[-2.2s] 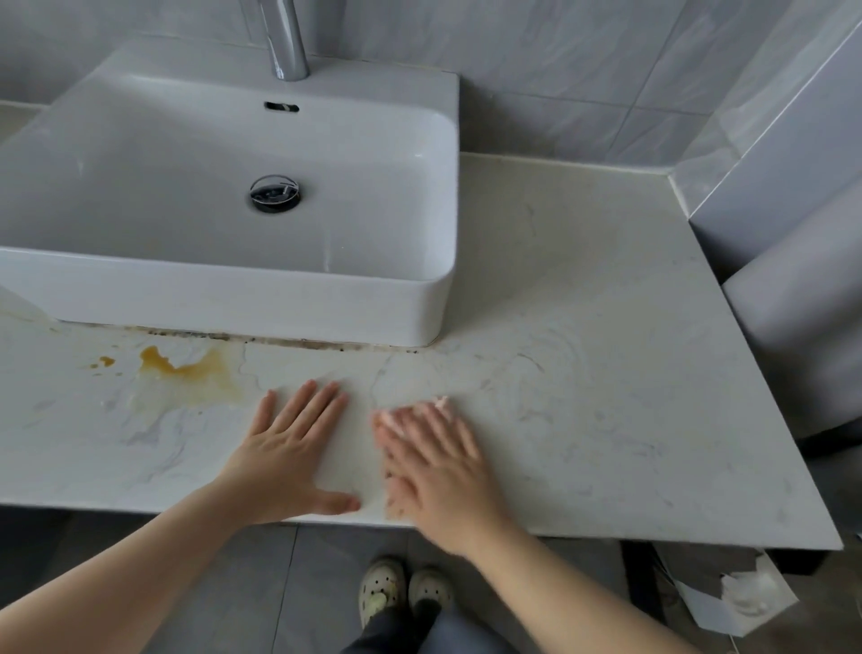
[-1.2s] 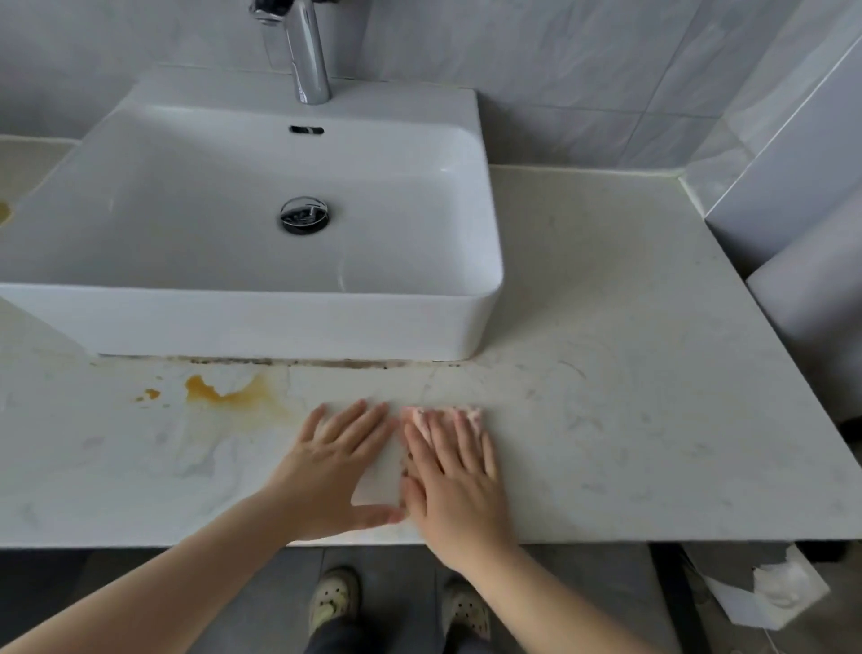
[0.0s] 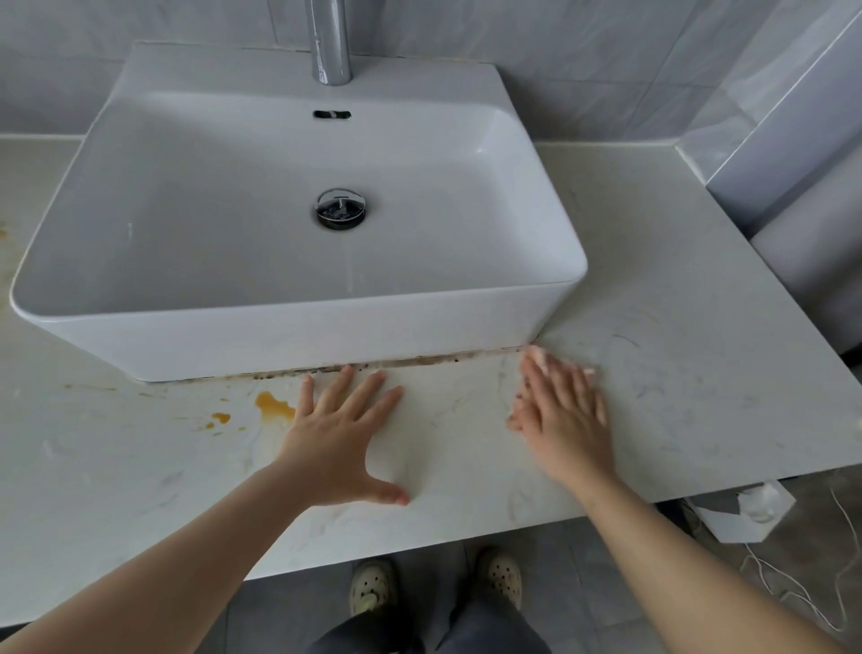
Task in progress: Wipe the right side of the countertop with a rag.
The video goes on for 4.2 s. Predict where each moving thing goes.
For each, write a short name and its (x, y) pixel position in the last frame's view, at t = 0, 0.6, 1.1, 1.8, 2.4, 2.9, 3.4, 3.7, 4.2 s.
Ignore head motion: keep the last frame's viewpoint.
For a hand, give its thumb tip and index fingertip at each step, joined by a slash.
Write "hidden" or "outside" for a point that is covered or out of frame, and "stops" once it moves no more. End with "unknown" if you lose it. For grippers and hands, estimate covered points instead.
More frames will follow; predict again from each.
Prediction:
pink patterned rag: (554, 388) (509, 414) (480, 414) (484, 397) (568, 391) (538, 389) (505, 395) (372, 418) (353, 422)
left hand: (409, 497)/(400, 374) (397, 500)/(383, 377) (381, 502)/(376, 378) (385, 499)/(359, 372) (389, 506)/(360, 370) (389, 501)/(360, 370) (272, 502)/(226, 370) (244, 499)/(208, 378) (219, 510)/(204, 378)
right hand: (527, 391)/(532, 348) (465, 422)/(480, 370) (421, 433)/(433, 385) (449, 411)/(448, 363) (536, 390)/(548, 349) (505, 395)/(519, 351) (473, 395)/(495, 355) (357, 430)/(371, 371) (335, 443)/(329, 399)

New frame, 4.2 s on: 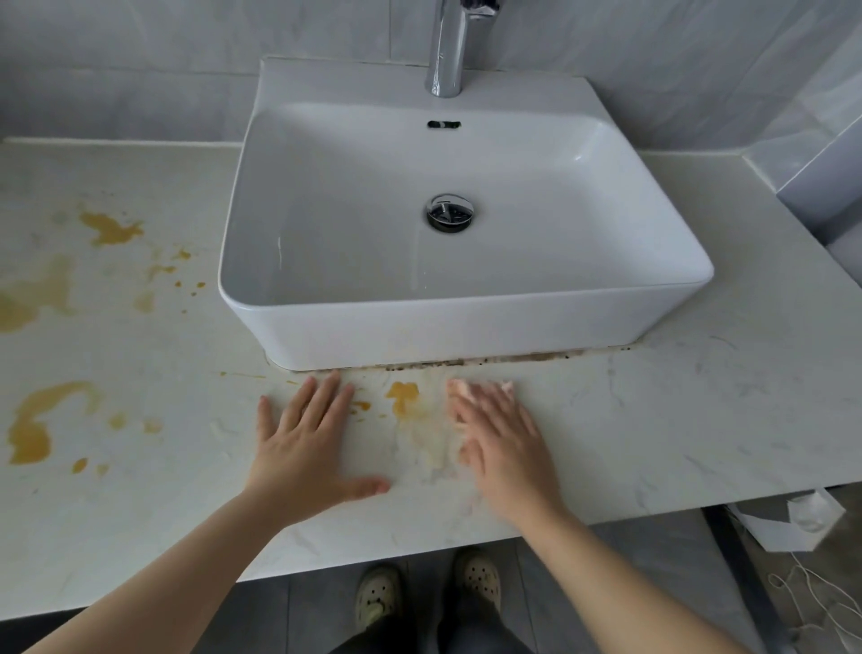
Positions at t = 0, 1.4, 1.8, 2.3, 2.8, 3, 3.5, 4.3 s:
pink patterned rag: (483, 413) (426, 398) (470, 401) (450, 445) (438, 430) (531, 398) (483, 415) (355, 405)
left hand: (392, 487)/(347, 368) (365, 471)/(313, 386) (366, 475)/(315, 385) (368, 472)/(314, 389) (365, 474)/(315, 385) (362, 475)/(315, 380) (349, 476)/(316, 379) (278, 436)/(270, 401)
right hand: (470, 432)/(456, 390) (409, 414)/(393, 396) (436, 410)/(439, 379) (401, 459)/(400, 429) (403, 446)/(398, 401) (500, 393)/(513, 364) (425, 415)/(436, 382) (328, 423)/(328, 393)

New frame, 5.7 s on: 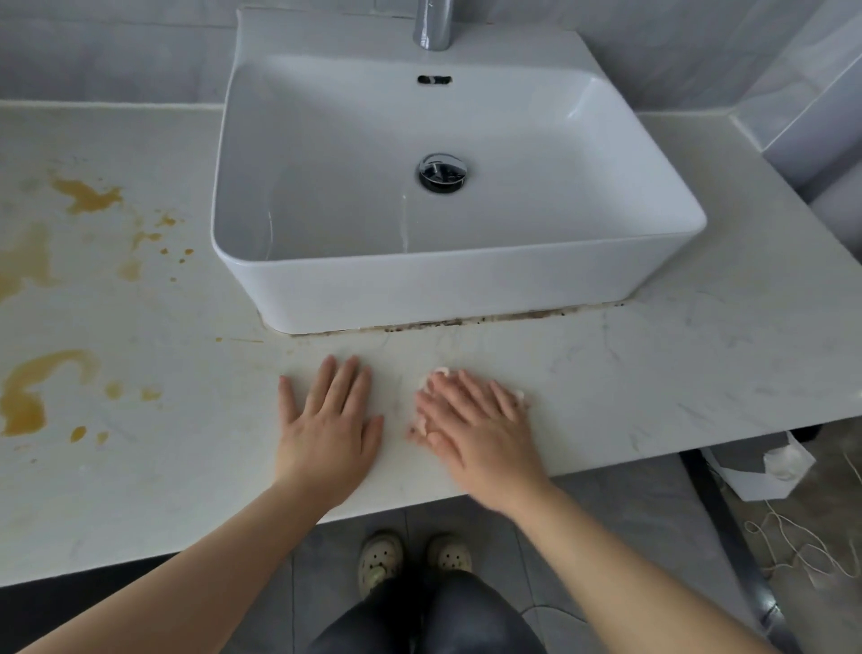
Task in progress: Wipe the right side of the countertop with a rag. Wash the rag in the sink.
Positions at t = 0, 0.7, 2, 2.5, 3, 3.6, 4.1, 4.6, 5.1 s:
pink patterned rag: (463, 407) (606, 356) (541, 348) (522, 352) (449, 418) (405, 375) (394, 106) (409, 113) (421, 120)
left hand: (373, 414)/(354, 381) (398, 406)/(357, 367) (374, 415)/(354, 376) (374, 414)/(356, 374) (370, 413)/(356, 376) (378, 333)/(388, 328) (369, 49)/(386, 80) (405, 77)/(425, 91) (421, 72)/(420, 84)
right hand: (446, 415)/(438, 382) (584, 333)/(601, 314) (502, 334)/(519, 323) (483, 339)/(505, 335) (435, 432)/(423, 388) (377, 378)/(397, 337) (406, 63)/(390, 92) (428, 48)/(410, 82) (427, 62)/(406, 111)

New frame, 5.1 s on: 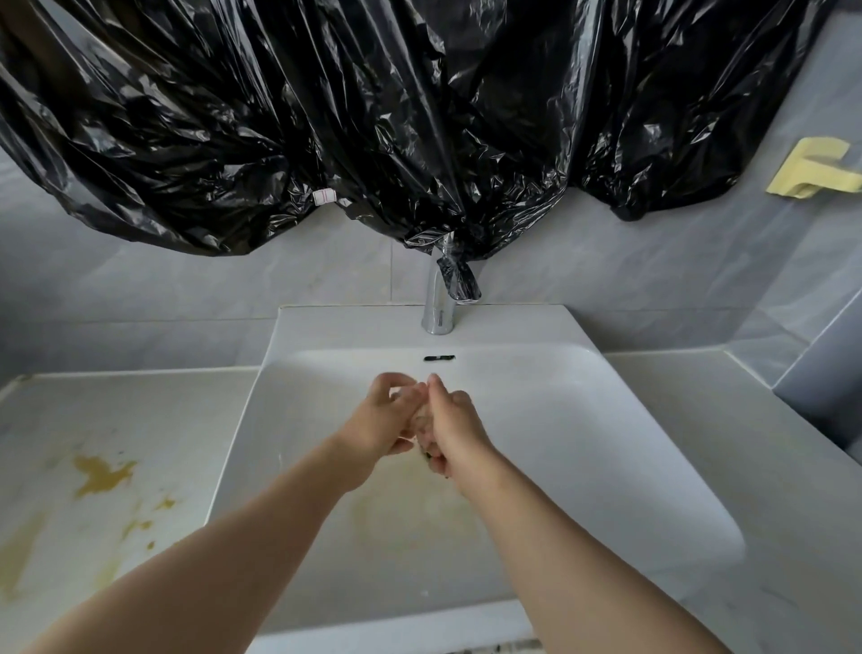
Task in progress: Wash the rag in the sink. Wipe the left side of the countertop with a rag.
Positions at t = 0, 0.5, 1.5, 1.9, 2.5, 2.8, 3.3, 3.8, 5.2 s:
pink patterned rag: (423, 425) (413, 418) (383, 467) (356, 543) outside outside outside outside outside
left hand: (423, 389)/(423, 396) (408, 380)/(419, 401) (351, 441)/(352, 451) (338, 529)/(329, 516) outside outside outside outside outside
right hand: (429, 376)/(410, 412) (420, 379)/(415, 400) (405, 438)/(397, 445) (366, 546)/(387, 527) outside outside outside outside outside

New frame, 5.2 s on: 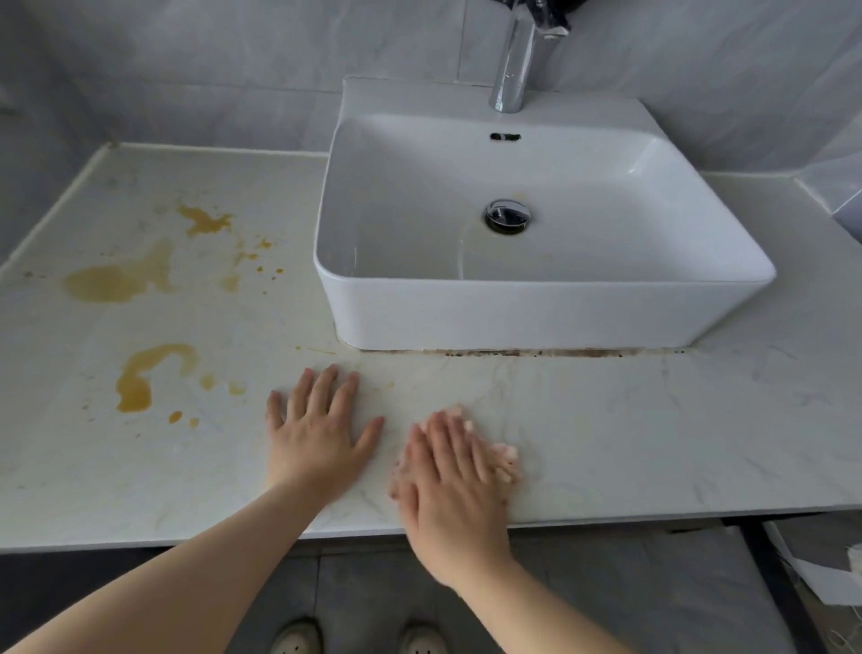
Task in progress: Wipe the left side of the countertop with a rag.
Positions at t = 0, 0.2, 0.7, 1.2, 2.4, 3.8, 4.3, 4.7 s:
pink patterned rag: (458, 461) (506, 424) (420, 404) (342, 422) (171, 486) outside outside (185, 423)
left hand: (378, 414)/(351, 364) (357, 438)/(335, 361) (285, 491)/(289, 372) (268, 496)/(259, 362) outside outside outside outside
right hand: (416, 488)/(429, 449) (460, 407)/(490, 372) (354, 401)/(389, 371) (300, 440)/(310, 410) (93, 502)/(166, 465) outside outside (122, 428)/(176, 399)

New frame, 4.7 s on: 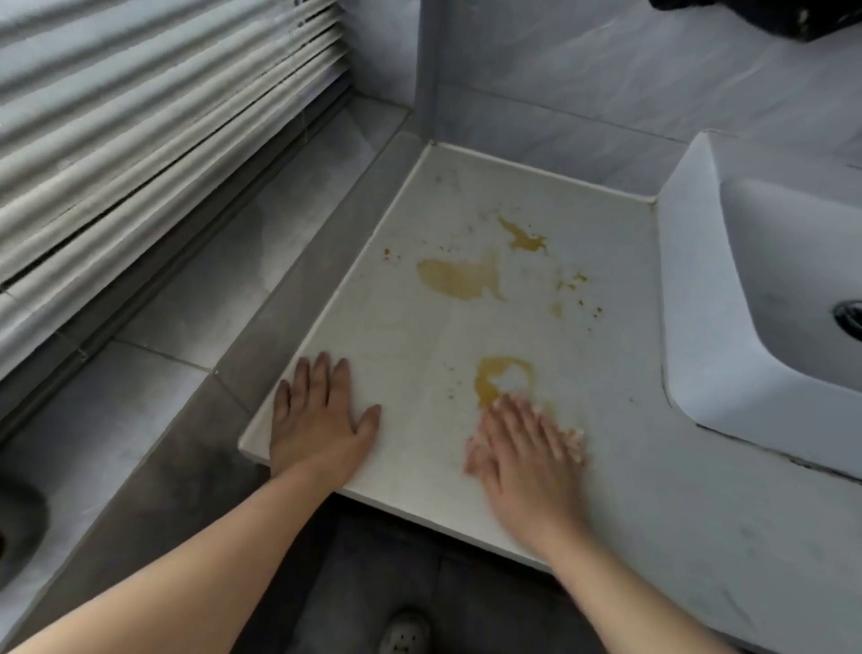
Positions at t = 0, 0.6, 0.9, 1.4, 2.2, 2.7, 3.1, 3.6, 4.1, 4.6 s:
pink patterned rag: (525, 440) (612, 391) (650, 419) (587, 419) (488, 374) (553, 348) (587, 363) (501, 382) (367, 310) (442, 348)
left hand: (370, 395)/(338, 347) (387, 406)/(366, 348) (390, 406)/(363, 356) (386, 410)/(357, 372) (379, 395)/(363, 358) (378, 401)/(359, 368) (379, 398)/(360, 362) (374, 398)/(350, 363) (333, 386)/(319, 353) (360, 387)/(347, 365)
right hand: (486, 428)/(498, 406) (567, 376)/(584, 354) (613, 391)/(631, 372) (533, 410)/(555, 381) (449, 370)/(458, 334) (518, 338)/(536, 315) (550, 344)/(565, 322) (453, 406)/(457, 383) (331, 314)/(342, 274) (422, 355)/(420, 319)

